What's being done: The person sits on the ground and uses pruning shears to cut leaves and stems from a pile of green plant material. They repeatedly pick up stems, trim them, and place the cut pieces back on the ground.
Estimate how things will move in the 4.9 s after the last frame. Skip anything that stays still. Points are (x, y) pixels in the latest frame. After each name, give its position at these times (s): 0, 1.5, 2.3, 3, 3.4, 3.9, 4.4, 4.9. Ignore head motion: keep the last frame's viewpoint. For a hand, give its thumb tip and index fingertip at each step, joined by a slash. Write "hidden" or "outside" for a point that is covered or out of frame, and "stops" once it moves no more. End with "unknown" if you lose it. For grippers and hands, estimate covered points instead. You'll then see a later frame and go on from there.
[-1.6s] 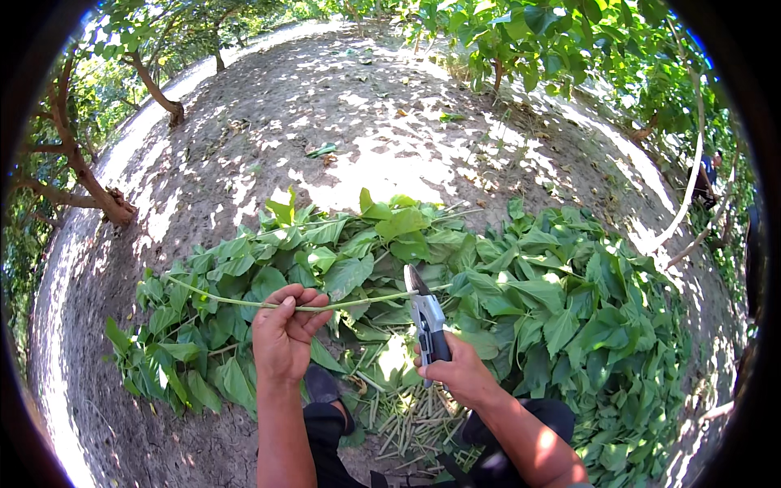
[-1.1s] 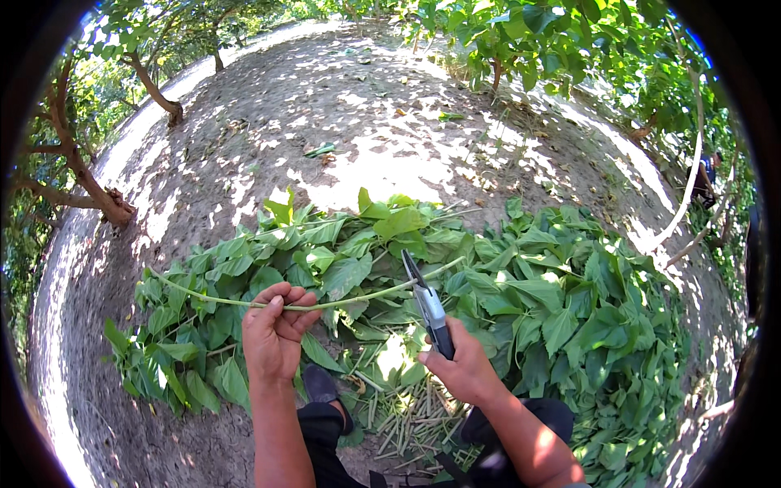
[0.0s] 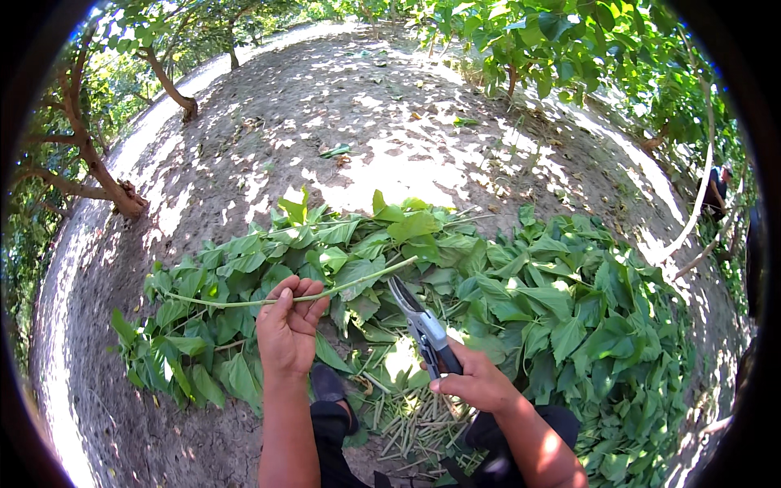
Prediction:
pruning shears: (426, 327) (438, 321) (429, 329) (429, 328) (415, 341) (408, 339) (420, 327) (423, 328)
thin bare green stem: (293, 300) (311, 298) (343, 312) (325, 300) (325, 295) (353, 307) (350, 304) (330, 299)
left hand: (285, 292)/(295, 280) (298, 289)/(314, 290) (362, 304)/(372, 302) (322, 294)/(335, 291) (323, 293)/(333, 288) (365, 305)/(363, 301) (339, 297)/(353, 296) (316, 294)/(327, 291)
right hand: (434, 386)/(427, 344) (434, 370)/(439, 354) (425, 379)/(423, 364) (427, 377)/(429, 353) (418, 394)/(414, 368) (406, 391)/(405, 365) (415, 376)/(419, 361) (418, 374)/(427, 340)

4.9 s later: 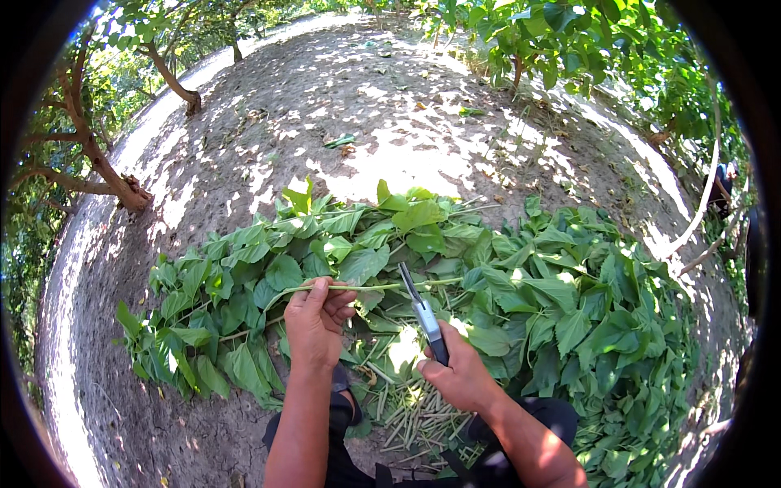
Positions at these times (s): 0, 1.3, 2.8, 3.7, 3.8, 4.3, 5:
pruning shears: (426, 317) (416, 322) (408, 328) (413, 326) (413, 328) (465, 295) (441, 310)
thin bare green stem: (332, 288) (354, 297) (349, 293) (351, 293) (351, 295) hidden hidden
left hand: (318, 283)/(329, 279) (362, 294)/(367, 288) (353, 294)/(351, 287) (359, 296)/(360, 291) (358, 296)/(358, 290) (405, 346)/(400, 332) (426, 383)/(415, 367)
right hand: (420, 365)/(430, 330) (412, 372)/(415, 348) (408, 383)/(405, 346) (412, 377)/(414, 344) (414, 377)/(416, 341) (453, 338)/(458, 328) (440, 347)/(443, 340)

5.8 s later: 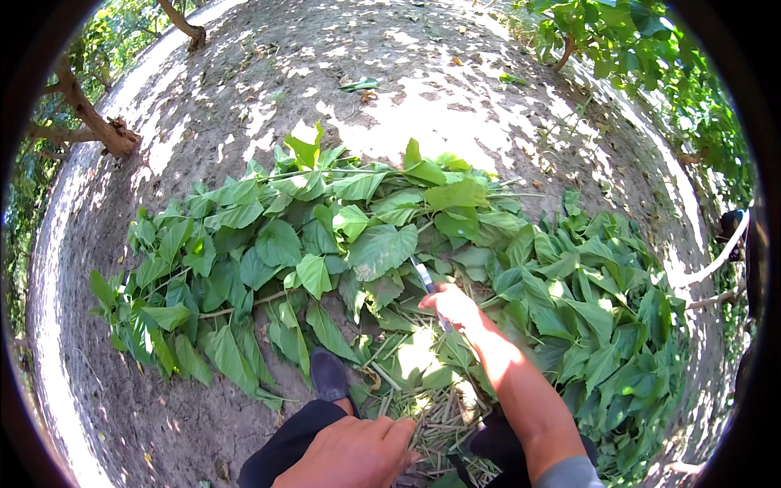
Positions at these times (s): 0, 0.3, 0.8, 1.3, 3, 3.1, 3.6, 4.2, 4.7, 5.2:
pruning shears: (430, 287) (418, 277) (418, 280) (404, 274) (451, 190) (450, 194) (455, 251) (450, 215) (449, 210) (454, 216)
left hand: (416, 459)/(411, 431) (409, 449)/(404, 430) (415, 446)/(415, 419) (412, 436)/(415, 404) (400, 384)/(401, 350) (400, 383)/(401, 349) (392, 381)/(394, 343) (392, 374)/(394, 336) (391, 370)/(390, 332) (399, 380)/(399, 344)
right hand: (424, 302)/(430, 303) (411, 294)/(419, 294) (410, 297)/(415, 296) (408, 301)/(413, 291) (451, 210)/(463, 205) (451, 212)/(463, 208) (458, 263)/(463, 254) (448, 227)/(446, 231) (444, 216)/(447, 220) (452, 235)/(457, 234)

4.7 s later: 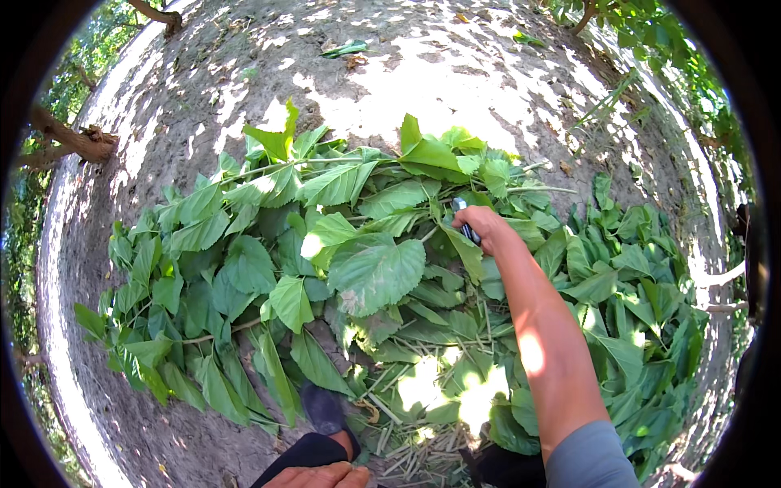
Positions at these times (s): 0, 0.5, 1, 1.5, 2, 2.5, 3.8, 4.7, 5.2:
pruning shears: (461, 212) (469, 229) (531, 278) outside outside outside hidden hidden outside
long leafy branch: (449, 204) (450, 205) (470, 208) outside outside outside hidden hidden outside
left hand: outside/(366, 474) outside outside (295, 438)/(351, 399) outside outside unknown
right hand: (455, 221)/(458, 226) (466, 258)/(472, 251) (515, 349)/(529, 276) outside/(599, 487) outside outside outside outside outside

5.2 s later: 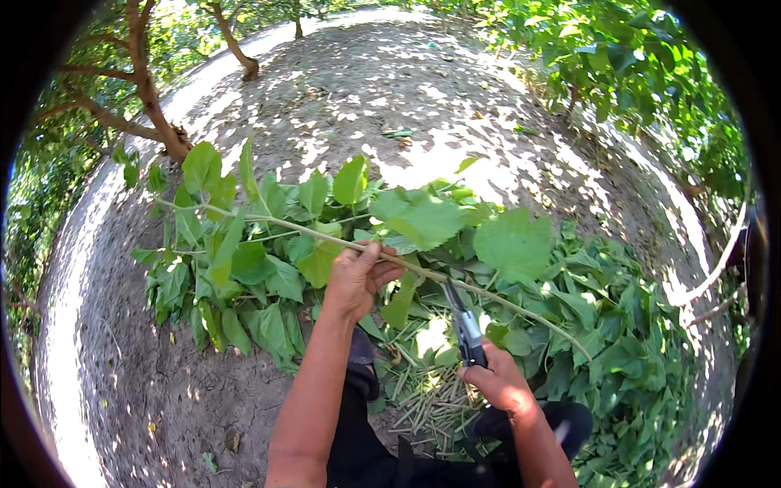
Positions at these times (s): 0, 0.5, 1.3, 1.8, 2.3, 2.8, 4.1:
pruning shears: (467, 329) (462, 382) (441, 383) (433, 379) (435, 377) (423, 392) (423, 392)
long leafy branch: (397, 260) (423, 280) (424, 280) (424, 279) (419, 280) (437, 281) (442, 291)
left hand: (373, 243)/(381, 246) (365, 250)/(367, 251) (363, 250)/(366, 251) (364, 249)/(368, 250) (362, 250)/(365, 251) (363, 250)/(366, 248) (368, 257)/(371, 260)
right hand: (462, 373)/(465, 360) (461, 401)/(465, 398) (441, 397)/(450, 392) (431, 392)/(443, 388) (428, 392)/(441, 387) (455, 375)/(457, 366) (532, 322)/(537, 316)

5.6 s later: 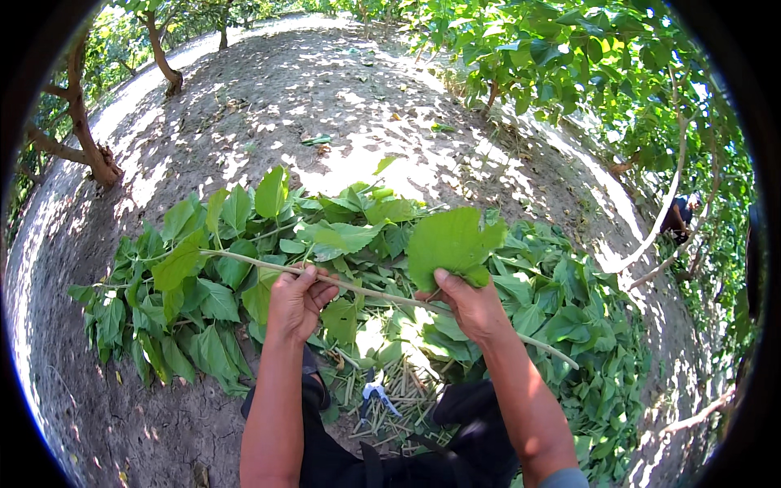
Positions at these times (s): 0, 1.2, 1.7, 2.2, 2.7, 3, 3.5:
long leafy branch: (370, 293) (371, 283) (363, 286) (364, 285) (356, 282) (339, 281) (334, 283)
bunch of large green leaves: (451, 248) (363, 296) (363, 292) (395, 295) (374, 273) (361, 245) (370, 237)
left hand: (310, 265)/(311, 266) (316, 265)/(317, 265) (308, 262)/(317, 262) (310, 261)/(317, 261) (335, 268)/(343, 266) (353, 278)/(362, 276) (351, 278)/(362, 277)
right hand: (440, 272)/(430, 260) (372, 311)/(370, 293) (371, 307)/(369, 302) (393, 319)/(389, 304) (380, 286)/(376, 272) (356, 255)/(353, 245) (376, 258)/(372, 245)

